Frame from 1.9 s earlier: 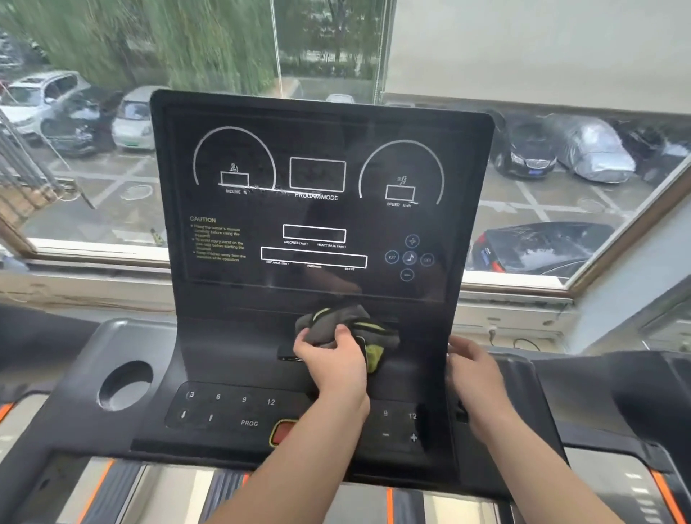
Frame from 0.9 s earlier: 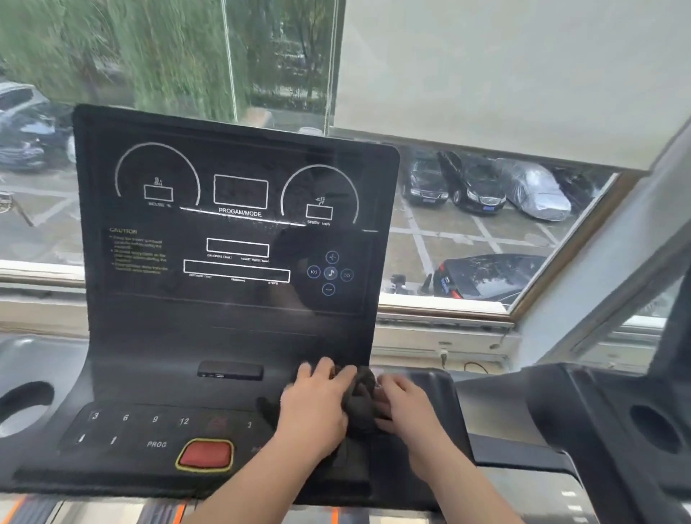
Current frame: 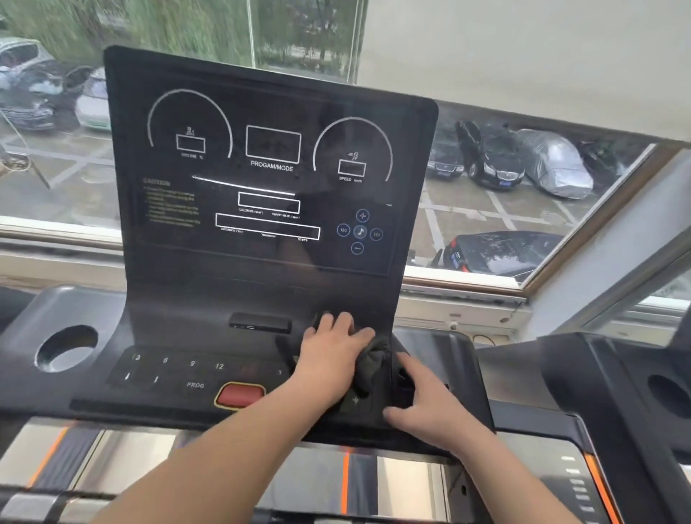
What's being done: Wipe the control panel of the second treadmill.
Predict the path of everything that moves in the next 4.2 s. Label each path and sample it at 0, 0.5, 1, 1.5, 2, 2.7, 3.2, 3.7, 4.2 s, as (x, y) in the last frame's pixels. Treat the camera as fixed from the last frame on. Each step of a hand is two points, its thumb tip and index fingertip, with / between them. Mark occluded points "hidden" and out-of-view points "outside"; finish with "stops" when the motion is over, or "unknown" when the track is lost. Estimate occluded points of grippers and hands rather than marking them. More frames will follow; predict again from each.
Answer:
dark gray and green cleaning cloth: (354, 362) (377, 384) (377, 413) (379, 428) (374, 386) (316, 396) (204, 370) (160, 367) (145, 293)
left hand: (351, 358)/(370, 328) (368, 379)/(381, 358) (367, 411)/(382, 389) (366, 429)/(376, 406) (375, 397)/(377, 364) (311, 388)/(330, 382) (196, 367)/(223, 351) (142, 372)/(153, 348) (127, 311)/(137, 276)
right hand: (384, 414)/(386, 366) (378, 435)/(395, 352) (383, 433)/(392, 353) (385, 427)/(391, 353) (376, 444)/(390, 373) (377, 431)/(393, 370) (248, 382)/(261, 376) (215, 365)/(203, 367) (227, 326)/(214, 332)

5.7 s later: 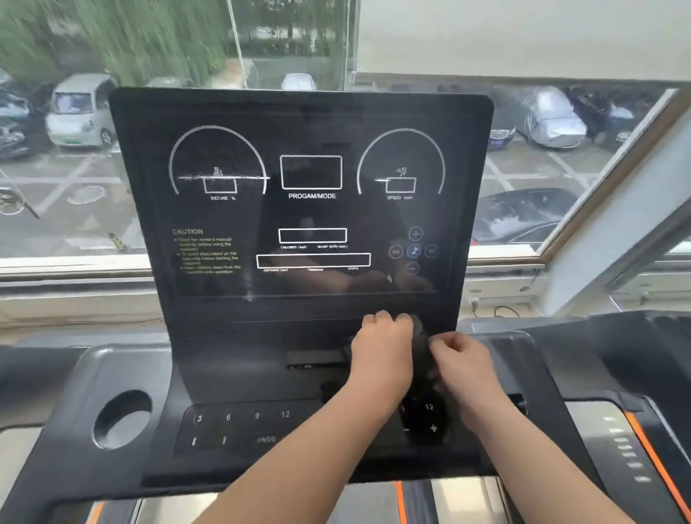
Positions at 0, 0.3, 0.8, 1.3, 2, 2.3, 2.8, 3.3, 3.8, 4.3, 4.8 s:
dark gray and green cleaning cloth: (410, 346) (462, 347) (432, 298) (300, 317) (174, 129) (257, 193) (344, 189) (467, 136) (460, 264) (377, 271) (245, 324)
left hand: (389, 343)/(399, 320) (446, 344)/(467, 324) (405, 321)/(433, 306) (282, 341)/(306, 312) (153, 147)/(151, 98) (248, 225)/(243, 168) (324, 213)/(345, 165) (445, 153)/(468, 110) (441, 282)/(465, 255) (355, 281)/(381, 261) (226, 340)/(248, 305)
right hand: (434, 344)/(424, 344) (481, 337)/(479, 339) (450, 327)/(433, 345) (343, 317)/(337, 322) (319, 143)/(321, 104) (362, 139)/(366, 92) (453, 125)/(459, 77) (498, 101)/(475, 85) (501, 206)/(484, 228) (443, 268)/(437, 268) (344, 330)/(335, 334)

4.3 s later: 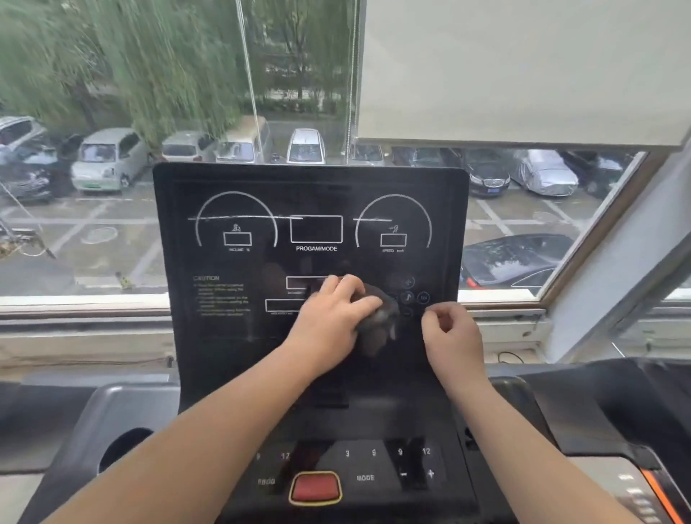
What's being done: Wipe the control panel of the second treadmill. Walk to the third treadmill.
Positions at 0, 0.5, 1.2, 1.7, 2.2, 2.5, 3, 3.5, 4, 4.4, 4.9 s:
dark gray and green cleaning cloth: (370, 317) (248, 366) (247, 481) outside outside hidden hidden hidden hidden hidden outside
left hand: (350, 325)/(374, 307) (229, 381)/(251, 347) (241, 476)/(251, 466) outside outside unknown
right hand: (429, 315)/(424, 315) (339, 372)/(331, 376) (329, 441)/(321, 446) outside outside unknown

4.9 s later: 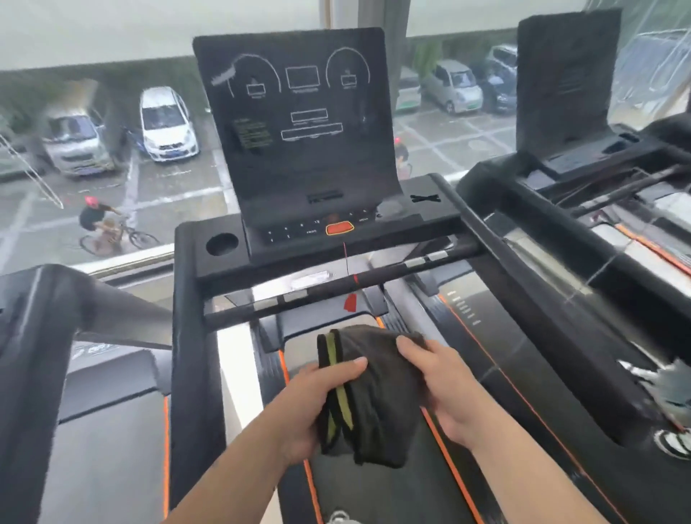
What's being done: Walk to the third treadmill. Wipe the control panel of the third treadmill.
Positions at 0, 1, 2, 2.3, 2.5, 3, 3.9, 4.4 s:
dark gray and green cleaning cloth: (370, 394) (261, 114) (221, 57) (226, 61) (231, 75) (233, 99) (221, 83) (238, 80)
left hand: (366, 369)/(378, 374) (242, 84)/(244, 98) (237, 73)/(213, 40) (241, 87)/(223, 45) (254, 101)/(231, 60) (258, 120)/(234, 82) (244, 106)/(221, 64) (261, 102)/(245, 63)
right hand: (397, 342)/(383, 345) (273, 40)/(271, 45) (261, 34)/(256, 29) (259, 28)/(257, 26) (261, 28)/(259, 25) (262, 38)/(260, 29) (276, 41)/(266, 32) (290, 31)/(283, 30)

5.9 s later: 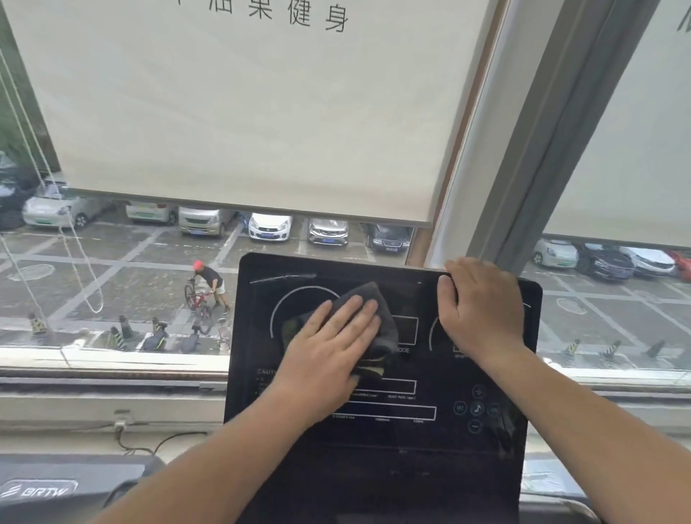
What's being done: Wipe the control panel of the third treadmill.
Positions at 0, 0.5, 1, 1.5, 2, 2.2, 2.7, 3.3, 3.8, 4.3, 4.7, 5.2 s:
dark gray and green cleaning cloth: (351, 327) (369, 298) (339, 298) (320, 288) (374, 300) (413, 330) (436, 305) (429, 298) (472, 324) (495, 364) (509, 356) (511, 401)
left hand: (355, 372)/(370, 312) (363, 329)/(384, 277) (333, 334)/(349, 279) (329, 322)/(326, 264) (384, 334)/(390, 275) (399, 370)/(429, 314) (437, 333)/(449, 281) (431, 334)/(438, 282) (465, 346)/(492, 311) (496, 373)/(524, 352) (507, 375)/(542, 355) (512, 412)/(536, 408)
right hand: (450, 279)/(449, 270) (469, 284)/(462, 274) (461, 281)/(463, 276) (460, 285)/(467, 277) (486, 285)/(469, 274) (510, 286)/(490, 278) (537, 278)/(509, 275) (538, 277)/(511, 275) (540, 275)/(509, 277) (538, 278)/(510, 275) (553, 281)/(523, 277) (553, 282)/(526, 278)

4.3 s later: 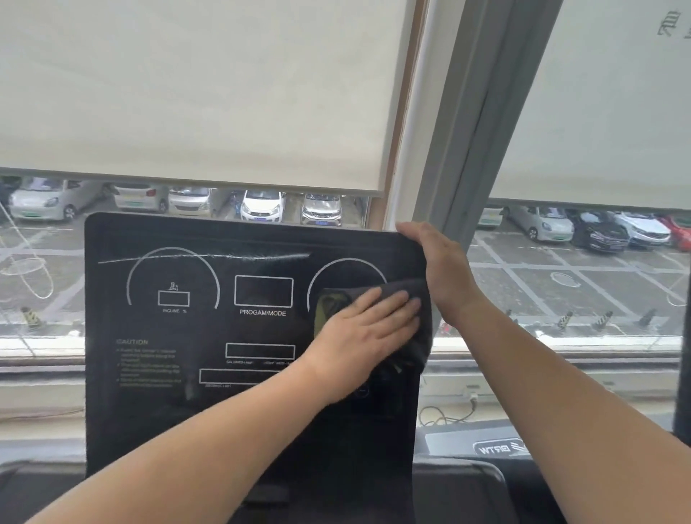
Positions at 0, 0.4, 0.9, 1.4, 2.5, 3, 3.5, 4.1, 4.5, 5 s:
dark gray and green cleaning cloth: (378, 324) (395, 316) (397, 362) (351, 352) (360, 418) (354, 300) (368, 379) (259, 423) (330, 412) (232, 427)
left hand: (378, 333)/(409, 310) (391, 335)/(429, 313) (393, 373)/(424, 369) (335, 363)/(374, 352) (348, 435)/(380, 430) (351, 330)/(375, 279) (362, 407)/(400, 377) (239, 450)/(286, 425) (323, 450)/(355, 420) (221, 449)/(256, 426)
right hand: (418, 228)/(391, 228) (433, 231)/(407, 229) (434, 232)/(409, 230) (421, 314)/(400, 319) (419, 328)/(402, 329) (423, 343)/(402, 333) (423, 345)/(411, 336) (411, 394)/(402, 393) stops

